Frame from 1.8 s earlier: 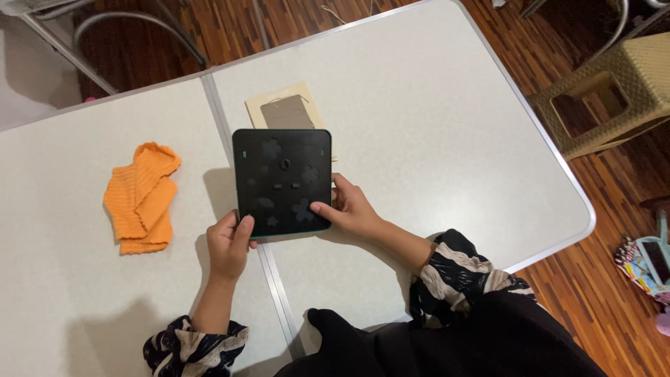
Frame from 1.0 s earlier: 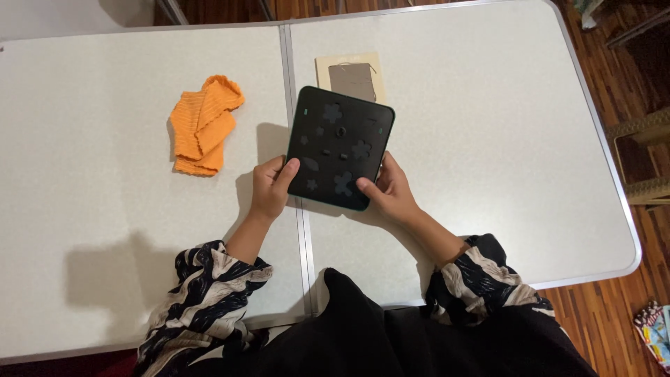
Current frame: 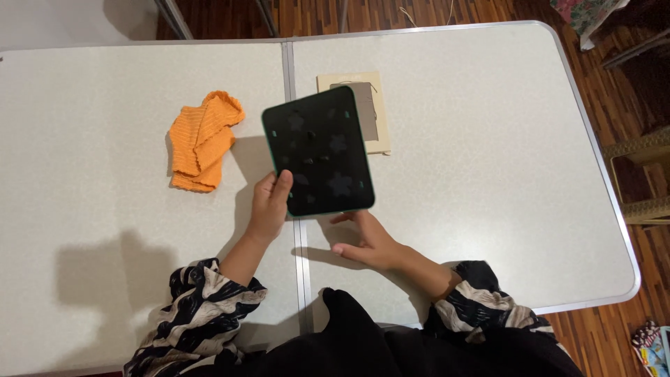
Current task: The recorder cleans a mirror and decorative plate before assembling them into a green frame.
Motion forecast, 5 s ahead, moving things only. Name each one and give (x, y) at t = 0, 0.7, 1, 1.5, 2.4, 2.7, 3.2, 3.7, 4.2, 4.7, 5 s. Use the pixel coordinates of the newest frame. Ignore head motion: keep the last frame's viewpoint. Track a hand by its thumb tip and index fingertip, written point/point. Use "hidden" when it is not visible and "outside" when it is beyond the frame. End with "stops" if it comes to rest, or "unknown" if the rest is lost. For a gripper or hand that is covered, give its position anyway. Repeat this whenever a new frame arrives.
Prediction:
green-framed mirror with black back: (318, 153) (314, 191) (321, 188) (324, 188) (295, 153) (293, 155) (290, 159) (295, 156) (297, 157) (287, 162) (287, 162)
orange cloth: (204, 141) (204, 141) (204, 141) (204, 141) (204, 141) (196, 142) (221, 119) (290, 189) (273, 195) (257, 142) (283, 161)
left hand: (284, 172)/(292, 186) (310, 194)/(314, 183) (261, 177)/(311, 175) (311, 193)/(307, 180) (279, 158)/(273, 141) (229, 130)/(217, 104) (240, 139)/(225, 111) (335, 228)/(328, 188) (308, 212)/(302, 189) (293, 150)/(276, 130) (325, 186)/(317, 148)
right hand: (335, 246)/(334, 203) (324, 230)/(320, 199) (324, 234)/(320, 203) (325, 234)/(324, 225) (305, 168)/(302, 166) (308, 166)/(309, 168) (329, 148)/(312, 151) (348, 144)/(318, 159) (340, 145)/(315, 147) (315, 156)/(303, 151) (325, 154)/(306, 158)

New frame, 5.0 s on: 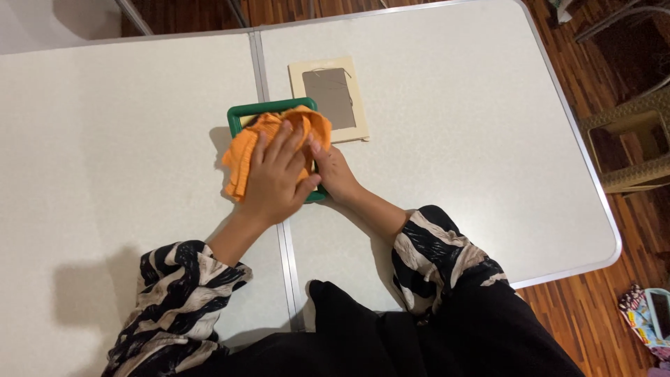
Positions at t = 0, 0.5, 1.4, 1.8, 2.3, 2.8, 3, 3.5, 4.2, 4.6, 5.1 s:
green-framed mirror with black back: (276, 152) (276, 153) (287, 148) (289, 143) (290, 144) (288, 143) (287, 145) (284, 141) (278, 147) stops
orange cloth: (272, 149) (246, 151) (279, 173) (265, 174) (272, 188) (235, 198) (242, 199) (243, 199) (204, 168) (264, 155) (261, 148)
left hand: (316, 172)/(306, 135) (295, 157)/(257, 122) (333, 196)/(316, 160) (327, 196)/(288, 152) (325, 200)/(313, 181) (277, 175)/(265, 185) (289, 178)/(275, 170) (291, 181)/(284, 179) (249, 135)/(242, 130) (312, 145)/(299, 119) (306, 145)/(293, 116)
right hand: (314, 141)/(295, 147) (305, 148)/(295, 151) (332, 136)/(302, 141) (331, 136)/(304, 138) (332, 135)/(309, 146) (326, 138)/(306, 143) (326, 136)/(306, 142) (327, 136)/(311, 151) (301, 147)/(301, 150) (313, 142)/(300, 146) (305, 147)/(297, 145)

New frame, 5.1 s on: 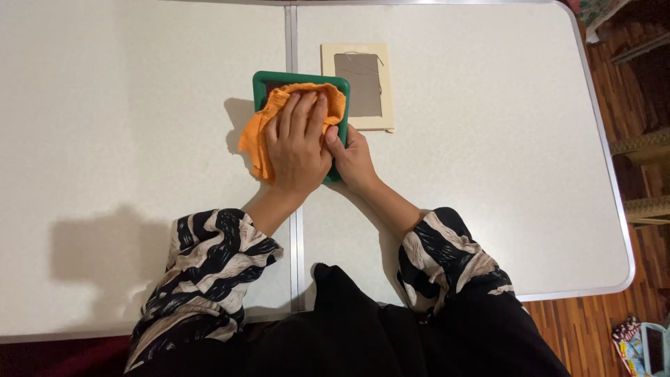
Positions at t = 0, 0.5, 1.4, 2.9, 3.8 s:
green-framed mirror with black back: (300, 128) (305, 127) (307, 124) (314, 122) (310, 128)
orange cloth: (289, 124) (298, 128) (298, 127) (287, 163) (275, 141)
left hand: (333, 128)/(325, 97) (335, 139)/(334, 107) (338, 143)/(337, 107) (330, 172)/(325, 169) (330, 157)/(309, 142)
right hand: (330, 130)/(320, 128) (334, 134)/(326, 127) (342, 129)/(327, 127) (338, 130)/(333, 135) (347, 127)/(329, 132)

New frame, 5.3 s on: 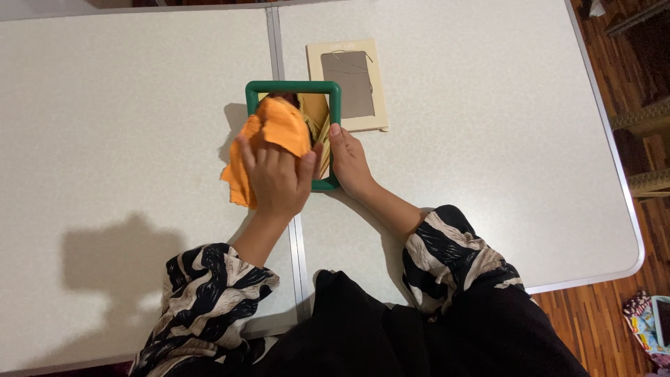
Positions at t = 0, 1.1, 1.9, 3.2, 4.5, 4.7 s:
orange cloth: (266, 147) (285, 155) (279, 158) (270, 157) (260, 152) (277, 152)
left hand: (316, 155)/(303, 137) (336, 169)/(329, 151) (325, 166)/(320, 157) (309, 158)/(301, 149) (297, 148)/(290, 143) (327, 164)/(314, 141)

